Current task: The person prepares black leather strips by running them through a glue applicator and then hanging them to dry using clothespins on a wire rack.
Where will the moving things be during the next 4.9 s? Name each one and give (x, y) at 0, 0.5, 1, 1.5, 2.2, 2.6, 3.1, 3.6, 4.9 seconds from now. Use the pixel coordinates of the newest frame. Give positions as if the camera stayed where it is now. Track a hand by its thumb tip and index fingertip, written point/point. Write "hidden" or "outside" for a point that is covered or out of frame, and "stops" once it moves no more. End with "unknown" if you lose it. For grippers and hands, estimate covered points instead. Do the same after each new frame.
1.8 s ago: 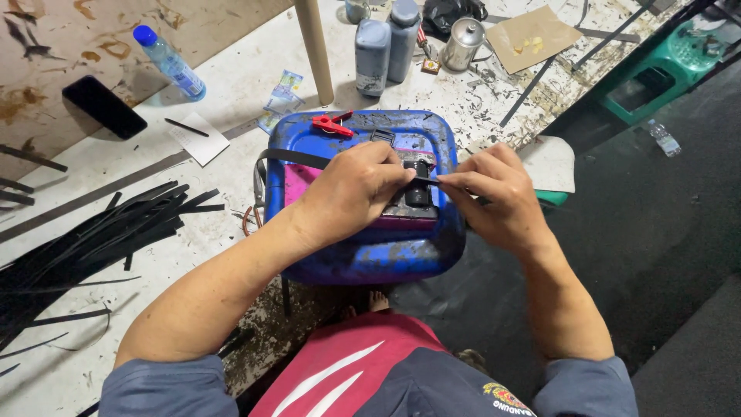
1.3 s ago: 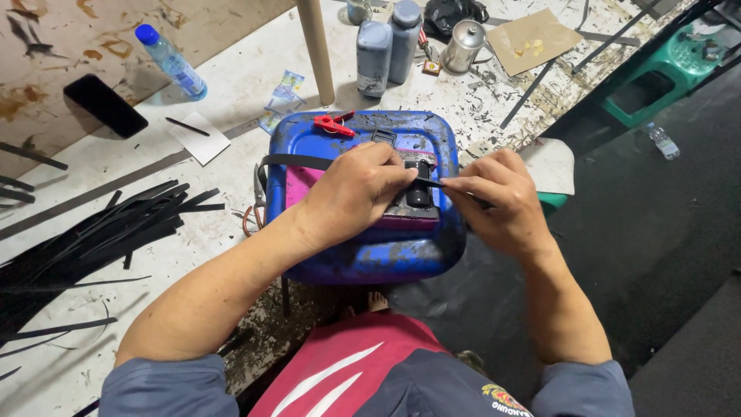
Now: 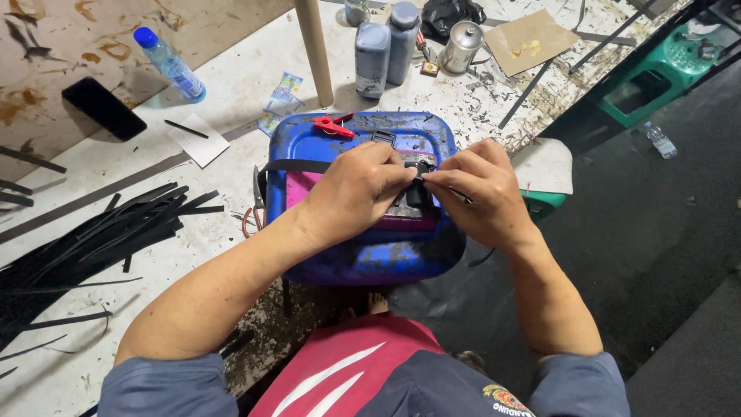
black leather strip: (420, 178) (424, 180) (429, 182) (435, 183) (417, 176) (417, 176) (417, 181) (427, 182) (430, 183)
right hand: (431, 179)/(428, 181) (437, 182)/(439, 185) (445, 185)/(447, 188) (454, 186)/(457, 188) (425, 179)/(428, 181) (425, 180)/(428, 181) (429, 182)/(433, 185) (441, 187)/(444, 189) (446, 184)/(450, 188)

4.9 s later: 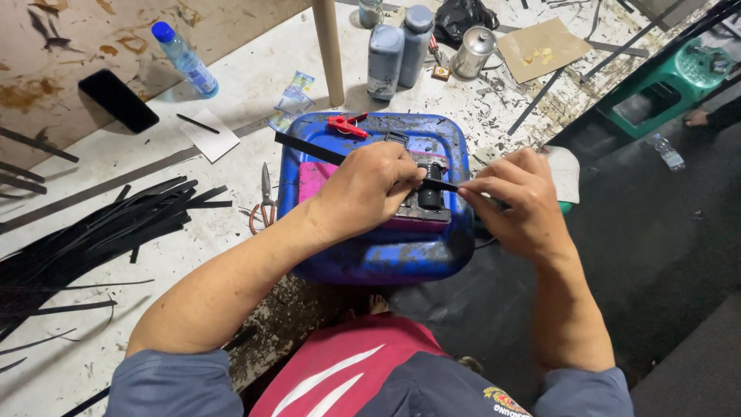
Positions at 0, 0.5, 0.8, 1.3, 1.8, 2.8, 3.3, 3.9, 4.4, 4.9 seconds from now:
black leather strip: (441, 185) (444, 184) (437, 183) (444, 185) (438, 184) (451, 186) (468, 191) (483, 195) (512, 216) (454, 334)
left hand: (413, 181)/(415, 187) (416, 181)/(417, 187) (415, 181)/(416, 187) (415, 180)/(417, 187) (416, 182)/(418, 188) (428, 178)/(437, 187) (450, 179)/(466, 170) (462, 185)/(488, 164) (489, 202)/(477, 210) (429, 329)/(420, 350)
right hand: (458, 187)/(461, 191) (462, 189)/(465, 190) (448, 186)/(452, 189) (458, 186)/(462, 191) (452, 186)/(455, 187) (462, 186)/(467, 191) (487, 192)/(489, 195) (502, 197)/(507, 202) (521, 220)/(521, 220) (465, 320)/(464, 327)

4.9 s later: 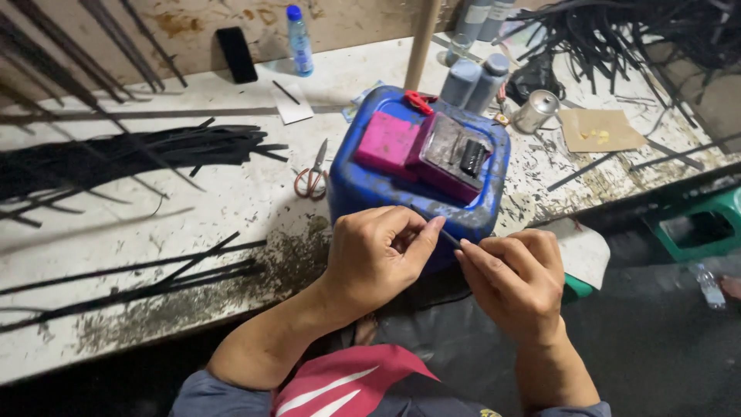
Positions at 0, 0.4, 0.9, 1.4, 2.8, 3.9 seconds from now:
black leather strip: (453, 241) (366, 319) outside outside outside outside
left hand: (436, 220)/(422, 238) (331, 312)/(329, 339) outside outside outside outside
right hand: (464, 244)/(462, 244) (369, 311)/(371, 303) (332, 373)/(340, 372) (372, 409)/(382, 407) (326, 357)/(334, 353) outside

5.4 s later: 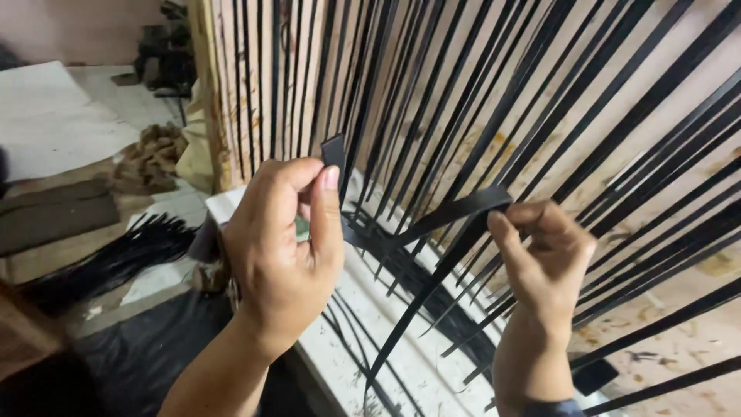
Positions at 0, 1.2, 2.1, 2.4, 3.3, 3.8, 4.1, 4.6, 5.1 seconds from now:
black leather strip: (489, 199) outside outside outside outside outside outside outside outside
left hand: (325, 176)/(325, 178) outside outside outside outside outside outside outside outside
right hand: (495, 221)/(500, 230) outside outside outside outside outside outside outside outside

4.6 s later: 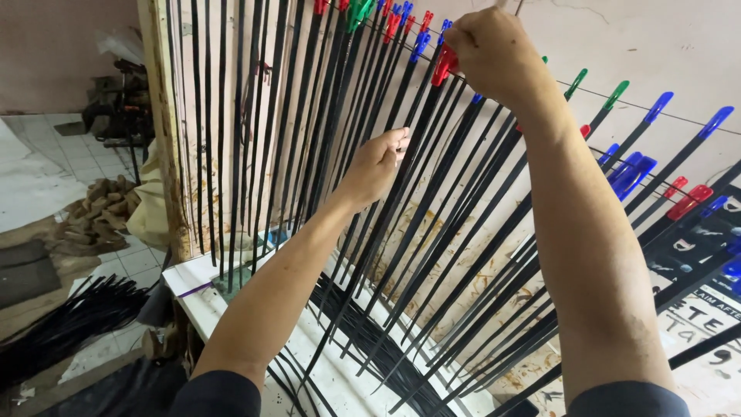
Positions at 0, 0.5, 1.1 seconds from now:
black leather strip: (375, 237) (361, 219) (351, 210)
red clothespin: (443, 65) (419, 50) (406, 43)
left hand: (394, 151)/(407, 129) (374, 152)/(386, 132) (365, 153)/(372, 136)
right hand: (455, 31)/(455, 64) (424, 16)/(430, 50) (413, 10)/(412, 28)

